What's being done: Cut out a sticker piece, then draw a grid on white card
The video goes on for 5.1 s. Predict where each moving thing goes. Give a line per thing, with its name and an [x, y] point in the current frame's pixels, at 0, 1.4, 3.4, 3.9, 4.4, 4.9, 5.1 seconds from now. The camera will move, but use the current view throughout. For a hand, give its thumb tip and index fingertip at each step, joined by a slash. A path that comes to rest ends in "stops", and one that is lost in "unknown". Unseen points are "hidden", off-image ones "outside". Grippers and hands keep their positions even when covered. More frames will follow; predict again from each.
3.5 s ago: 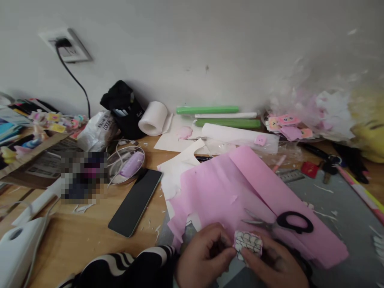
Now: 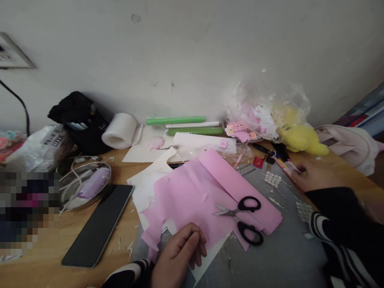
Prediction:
black-handled scissors: [239, 215] [235, 215] [295, 209] [300, 213] stops
large pink paper sheet: [210, 196] [201, 198] [276, 179] [279, 186] stops
white card with cut-outs: [146, 186] [170, 233] [183, 227] [186, 222] [189, 216] [191, 211] [191, 211]
black pen: hidden hidden hidden [209, 175] [214, 181] [234, 217] [226, 227]
left hand: [203, 230]/[206, 246] [214, 284]/[227, 278] [198, 255]/[206, 245] unknown
right hand: [289, 172]/[295, 174] [235, 219]/[231, 200] [284, 202]/[284, 196] [230, 199]/[219, 196] [220, 184]/[221, 186] [234, 228]/[231, 221] [219, 220]/[225, 234]

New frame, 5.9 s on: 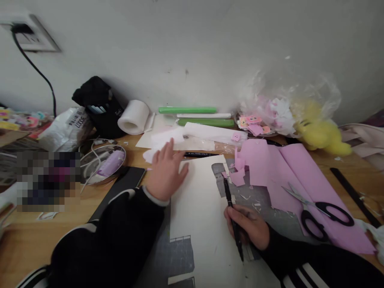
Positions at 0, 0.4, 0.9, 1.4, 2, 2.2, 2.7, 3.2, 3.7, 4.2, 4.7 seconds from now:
white card with cut-outs: [204, 220] [204, 220] [204, 220] [204, 220] [204, 220] [204, 220] [204, 220] [203, 208] [192, 209] [191, 210] [196, 208]
black pen: [233, 216] [250, 246] [254, 202] [253, 213] [238, 213] [238, 203] [235, 202] [241, 173] [238, 173] [250, 168] [241, 170]
black pen cap: hidden hidden [209, 209] [215, 226] [213, 230] hidden hidden hidden hidden hidden hidden
left hand: [188, 163]/[186, 151] [233, 234]/[218, 224] [220, 211]/[206, 213] [229, 239]/[218, 237] [230, 231]/[223, 236] [231, 217]/[223, 229] [228, 216]/[221, 233] [224, 246]/[216, 212] [217, 253]/[205, 214] [218, 277]/[201, 222] [222, 275]/[206, 224]
right hand: [226, 206]/[229, 224] [237, 231]/[244, 251] [255, 201]/[248, 208] [237, 217]/[234, 217] [229, 214]/[222, 217] [234, 205]/[225, 207] [240, 208]/[232, 196] [232, 178]/[231, 172] [228, 175]/[229, 170] [237, 169]/[239, 167] [243, 176]/[234, 168]

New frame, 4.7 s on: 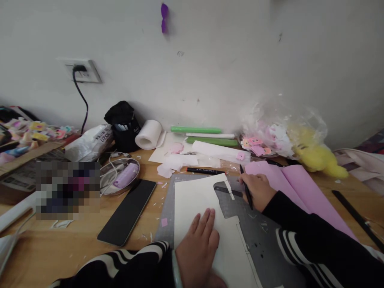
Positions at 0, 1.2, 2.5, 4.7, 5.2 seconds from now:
white card with cut-outs: [204, 224] [221, 223] [216, 237] stops
black pen: [247, 187] [268, 180] [228, 219] hidden hidden
short metal ruler: [231, 191] [237, 199] [196, 223] [187, 244] [187, 245]
left hand: outside/[214, 242] [227, 257]/[226, 249] [198, 255]/[197, 225] [197, 237]/[192, 224] [196, 238]/[190, 225]
right hand: [248, 194]/[240, 185] [245, 174]/[257, 172] [217, 211]/[211, 206] unknown

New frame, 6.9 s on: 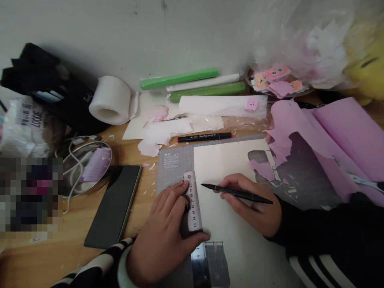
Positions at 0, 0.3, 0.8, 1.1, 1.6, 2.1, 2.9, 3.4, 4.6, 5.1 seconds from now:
black pen: [237, 194] [235, 193] [232, 192] [232, 192] [230, 191] [229, 192] [229, 202] [232, 211] [235, 224] [234, 218]
left hand: [205, 232]/[193, 211] [203, 233]/[192, 214] [199, 230]/[193, 217] [195, 226]/[193, 216] [198, 228]/[194, 217] [200, 233]/[193, 214] stops
right hand: [225, 195]/[221, 189] [225, 196]/[219, 190] [223, 195]/[217, 188] [224, 195]/[217, 188] [222, 194]/[216, 187] [222, 195]/[215, 188] [221, 202]/[213, 196] [221, 211]/[214, 208] [223, 222]/[214, 222] [223, 218]/[215, 220]

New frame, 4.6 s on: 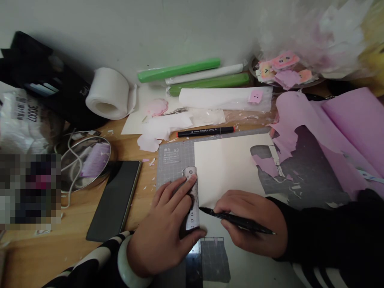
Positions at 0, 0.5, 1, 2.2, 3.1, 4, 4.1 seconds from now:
black pen: [237, 221] [235, 215] [233, 197] [235, 213] [230, 194] [235, 212] [239, 209]
right hand: [224, 219]/[215, 218] [224, 215]/[216, 217] [221, 198]/[213, 196] [221, 212]/[214, 213] [220, 195]/[212, 190] [223, 212]/[217, 213] [227, 207]/[219, 210]

